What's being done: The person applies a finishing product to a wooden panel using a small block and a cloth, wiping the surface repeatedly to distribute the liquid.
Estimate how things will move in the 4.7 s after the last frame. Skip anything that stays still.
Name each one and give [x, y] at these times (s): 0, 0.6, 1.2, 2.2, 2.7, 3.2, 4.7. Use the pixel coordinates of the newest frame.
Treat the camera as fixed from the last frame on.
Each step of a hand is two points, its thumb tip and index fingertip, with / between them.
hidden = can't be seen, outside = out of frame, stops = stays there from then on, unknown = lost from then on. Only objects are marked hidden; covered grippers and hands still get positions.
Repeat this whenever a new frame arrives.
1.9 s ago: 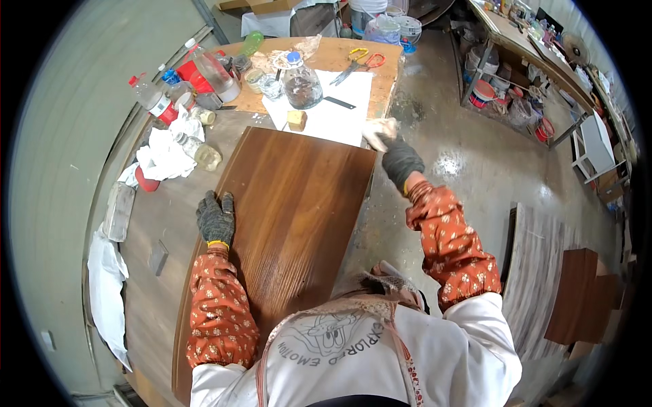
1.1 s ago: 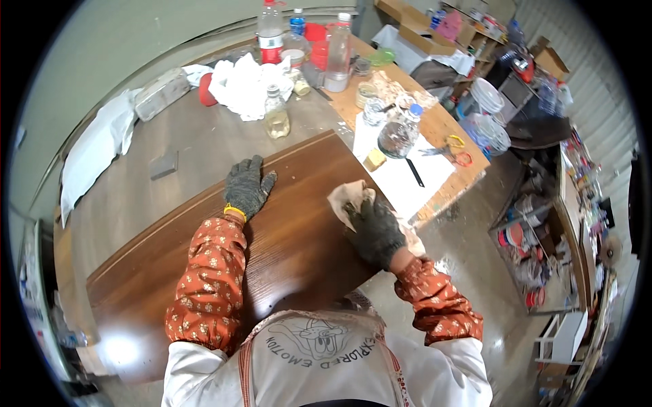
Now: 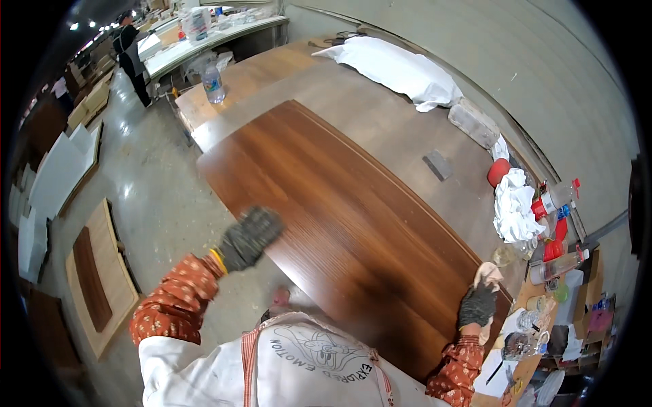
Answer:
stained beige wiping cloth: [488, 279] [372, 159] [269, 176] [500, 371] stops
small yellow sponge block with brown face: hidden hidden hidden hidden [516, 303] [424, 183] [338, 119]
left hand: [259, 243]/[279, 225] [302, 270]/[318, 250] [291, 271]/[300, 266] [273, 247]/[290, 232] [269, 255]/[296, 238] [230, 202]/[250, 188] [230, 186]/[239, 176]
right hand: [473, 289]/[486, 274] [364, 175]/[373, 161] [250, 181]/[241, 164] [499, 345]/[504, 330] [529, 312]/[522, 289] [429, 184]/[432, 165] [319, 115]/[339, 109]

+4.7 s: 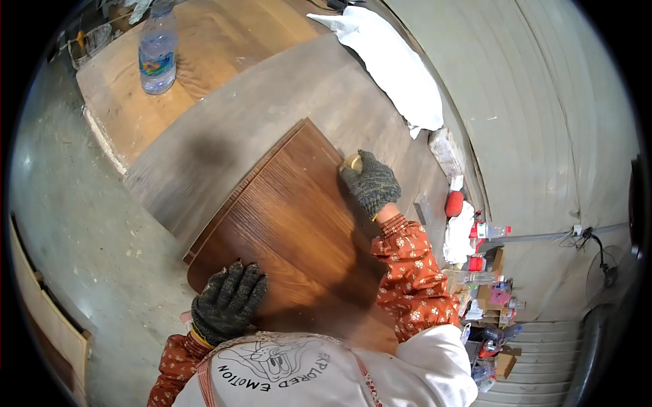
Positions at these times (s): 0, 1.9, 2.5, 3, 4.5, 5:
stained beige wiping cloth: [441, 345] [441, 345] [441, 345] [441, 345] [441, 345] [425, 255]
small yellow sponge block with brown face: [354, 164] [335, 155] [322, 130] [384, 204] [414, 255] [410, 249]
left hand: [252, 297]/[260, 280] [250, 296]/[261, 279] [256, 302]/[259, 277] [248, 306]/[259, 283] [408, 265]/[418, 254] [407, 260]/[411, 246]
right hand: [341, 166]/[360, 153] [347, 167]/[333, 149] [330, 151]/[320, 124] [406, 202]/[390, 188] [418, 291]/[419, 291] [429, 255]/[429, 251]

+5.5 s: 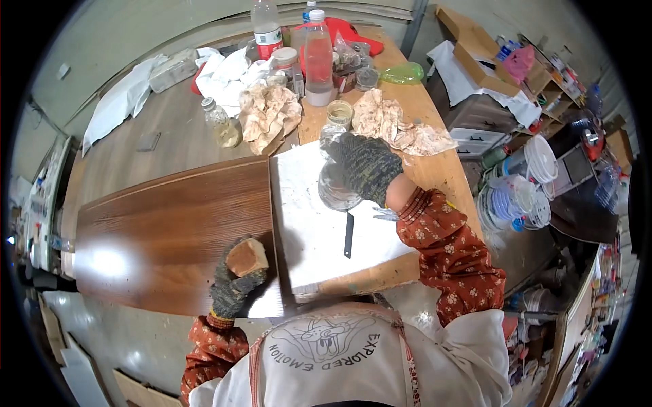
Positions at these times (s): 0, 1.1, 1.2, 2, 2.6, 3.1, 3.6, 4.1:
small yellow sponge block with brown face: [247, 257] [291, 231] [287, 231] [307, 207] [307, 209] [311, 200] [311, 198] [304, 193]
clear plastic jug with blue cap: [341, 181] [404, 160] stops
thin metal spatula blade for paste: hidden hidden hidden [350, 154] [347, 166] [345, 175] [338, 187] [322, 203]
left hand: [266, 274]/[253, 249] [309, 248]/[283, 213] [306, 245]/[282, 214] [322, 222]/[304, 192] [326, 221]/[309, 192] [324, 212]/[306, 185] [324, 212]/[309, 186] [318, 206]/[296, 180]
right hand: [328, 168]/[334, 150] [347, 145]/[345, 144] [343, 143]/[340, 142] [385, 162]/[374, 151] [342, 186]/[350, 181] [365, 179]/[362, 170] [364, 195]/[355, 199] [342, 231]/[347, 218]

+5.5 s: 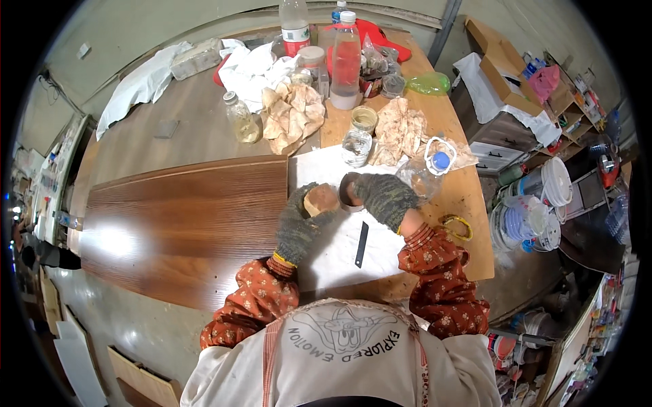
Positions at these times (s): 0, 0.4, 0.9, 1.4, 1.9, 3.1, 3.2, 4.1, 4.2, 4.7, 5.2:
thin metal spatula blade for paste: hidden [350, 189] [339, 200] [322, 210] [326, 199] [330, 211] [326, 211] [362, 189] [361, 189] [359, 190] [351, 194]
left hand: [342, 217]/[327, 188] [336, 215]/[331, 191] [332, 217]/[321, 188] [325, 213]/[313, 188] [329, 215]/[315, 188] [319, 213]/[312, 189] [320, 213]/[312, 189] [321, 209]/[302, 186] [322, 209]/[303, 187] [311, 211]/[308, 194] [335, 214]/[329, 191]
right hand: [356, 194]/[356, 190] [370, 199]/[366, 189] [352, 211]/[349, 199] [345, 237]/[333, 213] [342, 231]/[332, 211] [355, 237]/[348, 223] [354, 234]/[347, 218] [376, 194]/[377, 201] [359, 193]/[364, 193] [370, 189]/[369, 192] [375, 200]/[366, 197]

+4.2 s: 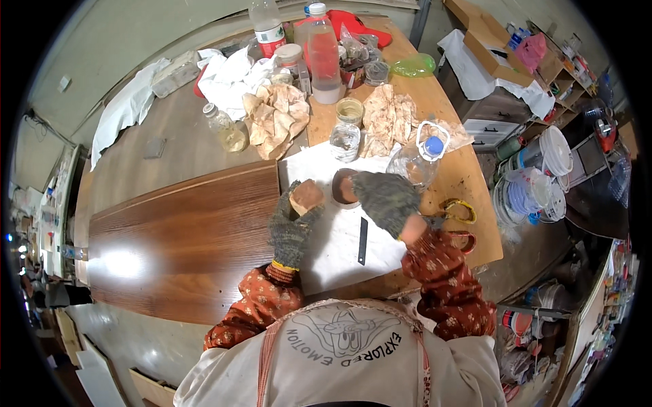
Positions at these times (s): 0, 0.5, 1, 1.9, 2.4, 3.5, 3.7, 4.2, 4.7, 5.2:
small yellow sponge block with brown face: [306, 197] [310, 200] [316, 200] [321, 205] [313, 202] [323, 210] [325, 208] [320, 205] [321, 205] [326, 203]
thin metal spatula blade for paste: [358, 185] [354, 186] [348, 191] [346, 195] [327, 212] [346, 191] [341, 200] [337, 211] [324, 221] [319, 220]
left hand: [319, 210]/[298, 189] [309, 213]/[305, 196] [333, 214]/[324, 191] [326, 227]/[320, 199] [325, 215]/[308, 193] [331, 224]/[317, 191] [333, 227]/[319, 191] [325, 219]/[315, 193] [328, 219]/[312, 189] [331, 216]/[314, 187]
right hand: [356, 189]/[361, 188] [367, 184]/[366, 187] [373, 194]/[363, 193] [365, 210]/[364, 193] [346, 239]/[336, 217] [374, 198]/[366, 193] [363, 210]/[356, 202] [355, 238]/[344, 218] [352, 252]/[334, 229] [350, 248]/[333, 228]

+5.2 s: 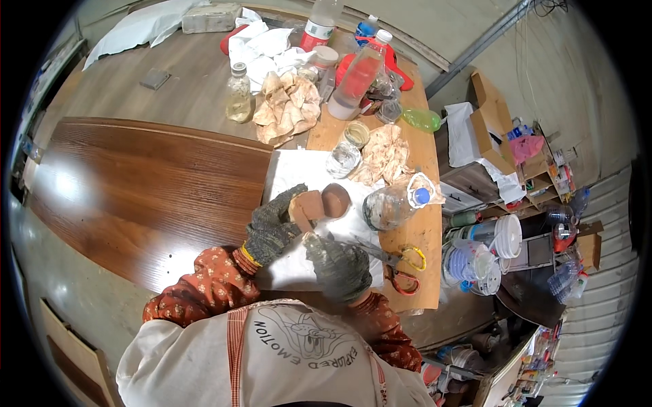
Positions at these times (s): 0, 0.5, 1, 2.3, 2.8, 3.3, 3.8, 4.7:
small yellow sponge block with brown face: [307, 208] [308, 209] [313, 216] [294, 192] [289, 189] [283, 184] [286, 240] [94, 283]
clear plastic jug with blue cap: [394, 203] [394, 203] [394, 203] [390, 206] [400, 198] [334, 195] stops
thin metal spatula blade for paste: [303, 222] [322, 226] [327, 210] [339, 148] [339, 148] [339, 148] hidden hidden
left hand: [307, 222]/[300, 189] [312, 224]/[305, 191] [316, 233]/[318, 198] [302, 210]/[294, 182] [297, 205]/[288, 180] [292, 197]/[282, 169] [288, 267]/[279, 225] [115, 311]/[95, 277]
right hand: [316, 257]/[308, 233] [334, 252]/[336, 237] [348, 219]/[339, 217] [418, 172]/[432, 159] [432, 187]/[440, 174] [359, 185]/[369, 167] [288, 253]/[290, 235] [101, 306]/[85, 272]

